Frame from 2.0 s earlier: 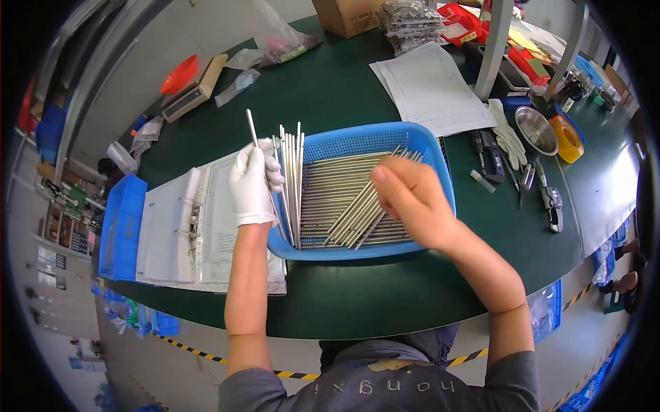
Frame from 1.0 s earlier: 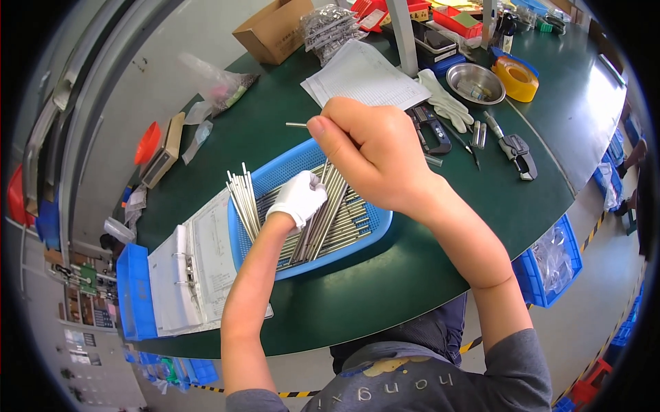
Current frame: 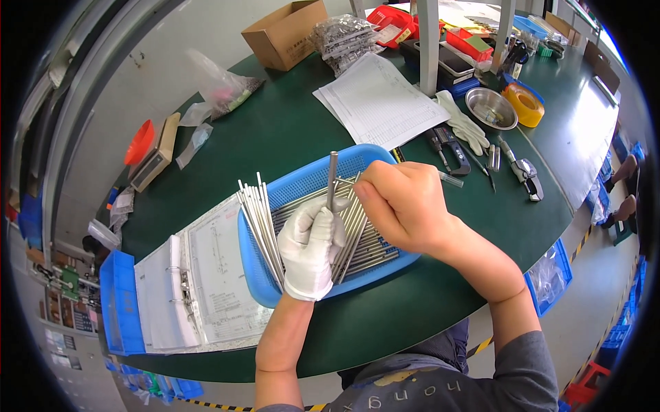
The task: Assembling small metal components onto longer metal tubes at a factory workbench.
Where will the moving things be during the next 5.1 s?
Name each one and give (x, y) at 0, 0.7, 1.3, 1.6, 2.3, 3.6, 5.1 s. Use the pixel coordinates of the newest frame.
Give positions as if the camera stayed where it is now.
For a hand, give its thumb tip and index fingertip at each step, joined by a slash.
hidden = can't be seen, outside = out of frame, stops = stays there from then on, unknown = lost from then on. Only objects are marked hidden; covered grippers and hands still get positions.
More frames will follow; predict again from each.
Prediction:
small metal pin: (346, 181) (344, 185) (343, 187) (324, 263) hidden (380, 115) (338, 188)
long metal tube: (329, 209) (326, 210) (326, 212) (249, 216) (268, 211) hidden hidden
left hand: (323, 209)/(339, 200) (325, 211)/(333, 192) (323, 212)/(327, 192) (216, 191)/(229, 164) (247, 192)/(257, 166) (316, 212)/(309, 210) (325, 210)/(326, 188)
right hand: (363, 186)/(371, 193) (359, 192)/(373, 199) (354, 194)/(366, 201) (335, 259)/(348, 258) (333, 270)/(346, 272) (409, 129)/(400, 129) (363, 196)/(359, 189)

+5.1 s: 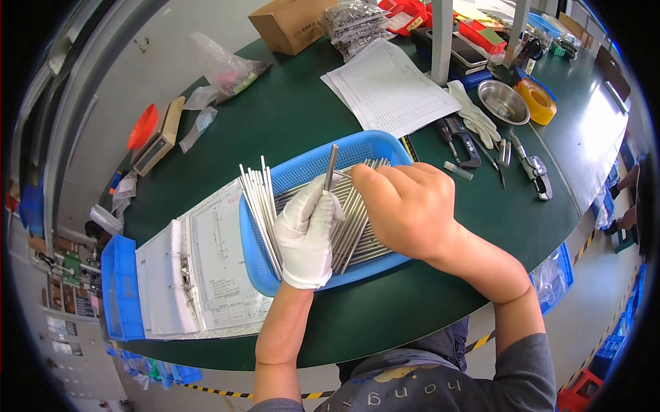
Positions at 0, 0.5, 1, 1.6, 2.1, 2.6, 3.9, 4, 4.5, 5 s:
small metal pin: (344, 174) (336, 198) (315, 255) (316, 254) (345, 171) (448, 79) (347, 168) (347, 168) (350, 177) (339, 185)
long metal tube: (325, 198) (265, 201) (258, 212) (250, 209) (246, 223) hidden hidden hidden hidden hidden
left hand: (330, 196)/(332, 174) (241, 175)/(252, 148) (215, 180)/(225, 154) (215, 185)/(222, 154) (236, 197)/(239, 193) (320, 197)/(310, 190) (334, 196)/(343, 184) (335, 197)/(344, 183) (338, 202)/(336, 185) (323, 202)/(347, 194)
right hand: (370, 183)/(367, 176) (357, 198)/(347, 191) (342, 256)/(326, 249) (330, 255)/(323, 251) (361, 185)/(355, 179) (450, 107)/(451, 122) (373, 176)/(365, 167) (374, 176)/(365, 167) (369, 184)/(361, 176) (360, 191)/(361, 187)

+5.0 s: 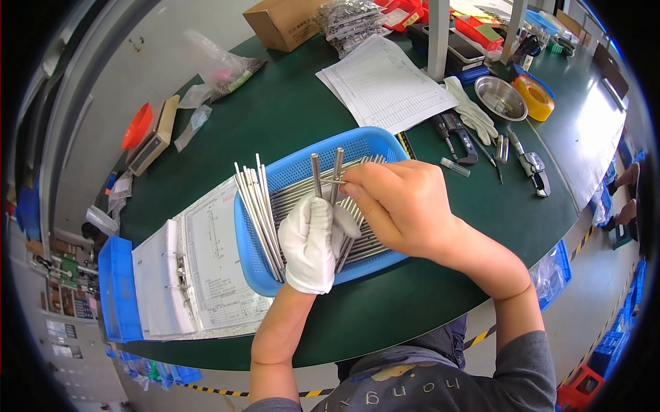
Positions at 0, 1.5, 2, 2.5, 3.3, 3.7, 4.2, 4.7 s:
small metal pin: (334, 181) (322, 238) (326, 236) (323, 243) (321, 244) (347, 201) (405, 99) (418, 75)
pair of long metal tubes: (326, 208) (254, 208) (256, 206) (250, 206) (251, 210) (236, 224) (248, 221) hidden
left hand: (318, 199)/(342, 191) (206, 180)/(234, 196) (211, 182)/(251, 193) (207, 179)/(242, 183) (215, 178)/(249, 176) (205, 184)/(229, 192) (244, 191)/(230, 198) (342, 208)/(325, 199)
right hand: (356, 188)/(356, 183) (349, 240)/(333, 233) (350, 245)/(345, 240) (346, 249)/(335, 243) (343, 250)/(335, 245) (341, 223)/(337, 229) (430, 116)/(409, 113) (445, 107)/(429, 101)

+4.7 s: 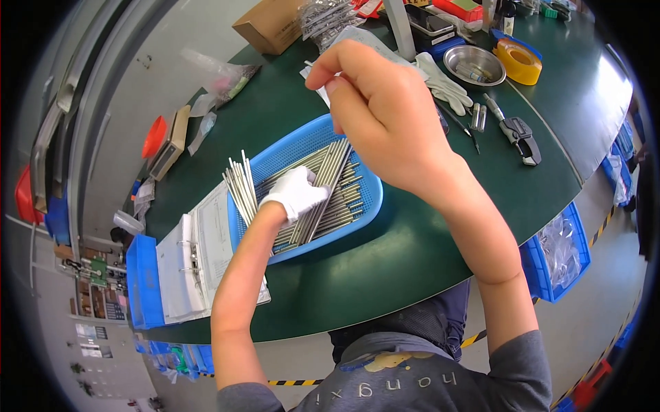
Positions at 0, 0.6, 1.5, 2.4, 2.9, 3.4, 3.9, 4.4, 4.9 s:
small metal pin: (310, 64) (300, 105) (289, 154) (298, 160) (285, 178) (286, 186) (286, 215) (300, 217) hidden
pair of long metal tubes: hidden (307, 184) (292, 186) (290, 191) (288, 194) (294, 200) (237, 188) (256, 179) (255, 176)
left hand: (328, 191)/(316, 185) (318, 175)/(314, 176) (291, 180)/(306, 172) (293, 188)/(299, 172) (284, 185)/(303, 186) (294, 188)/(307, 193) (199, 155)/(208, 159) (223, 144)/(242, 129) (229, 145)/(249, 133)
right hand: (344, 83)/(330, 82) (318, 113)/(307, 102) (308, 160)/(293, 146) (308, 166)/(329, 174) (295, 182)/(318, 185) (295, 189)/(319, 196) (300, 211)/(307, 208) (309, 218)/(317, 211) (317, 221)/(318, 217)

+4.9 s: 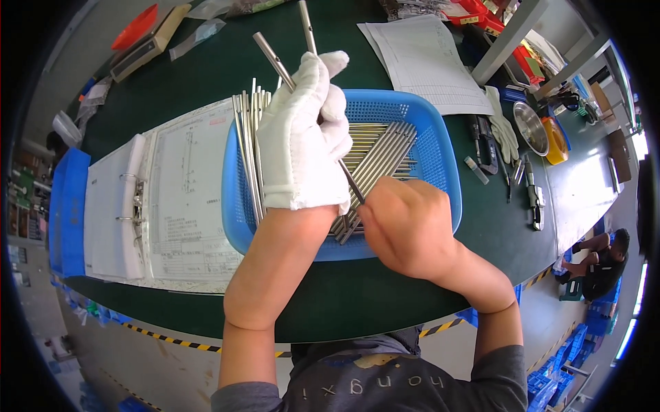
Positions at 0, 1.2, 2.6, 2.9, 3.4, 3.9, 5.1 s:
small metal pin: hidden (367, 202) (518, 101) (519, 99) (475, 104) (415, 130) (452, 145)
pair of long metal tubes: (320, 126) (313, 131) (261, 151) hidden hidden hidden hidden
bunch of long metal tubes: hidden hidden hidden hidden (324, 150) (310, 165) (373, 167)
left hand: (306, 59)/(342, 61) (277, 54)/(311, 48) (286, 122)/(264, 130) (350, 158)/(330, 151) (342, 138)/(330, 145) (318, 158)/(330, 157) (375, 159)/(391, 146)
right hand: (365, 216)/(382, 217) (382, 205)/(394, 208) (537, 105)/(514, 124) (536, 107)/(517, 124) (491, 107)/(487, 131) (432, 139)/(440, 150) (472, 154)/(480, 166)

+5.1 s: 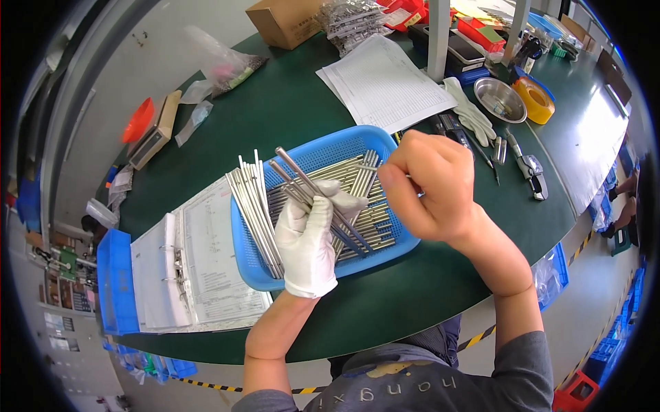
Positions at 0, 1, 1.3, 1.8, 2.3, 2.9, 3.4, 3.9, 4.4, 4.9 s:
small metal pin: (368, 168) (344, 192) (340, 197) (344, 209) (339, 204) (334, 211) (337, 214) (340, 197) (337, 182) (336, 215)
bunch of long metal tubes: (322, 205) (331, 213) (332, 213) (334, 212) (334, 213) (333, 210) (340, 212) (345, 205) (279, 181) (265, 186)
left hand: (321, 198)/(333, 184) (342, 199)/(336, 179) (342, 202)/(336, 182) (345, 205)/(344, 181) (343, 212)/(346, 180) (347, 206)/(348, 178) (350, 212)/(351, 182) (361, 208)/(365, 193) (287, 171)/(298, 167) (250, 170)/(262, 159)
right hand: (392, 167)/(401, 174) (360, 196)/(375, 198) (366, 204)/(374, 212) (362, 214)/(383, 217) (356, 210)/(373, 211) (351, 221)/(369, 220) (359, 221)/(373, 229) (355, 197)/(373, 208) (363, 188)/(353, 180) (355, 214)/(341, 211)

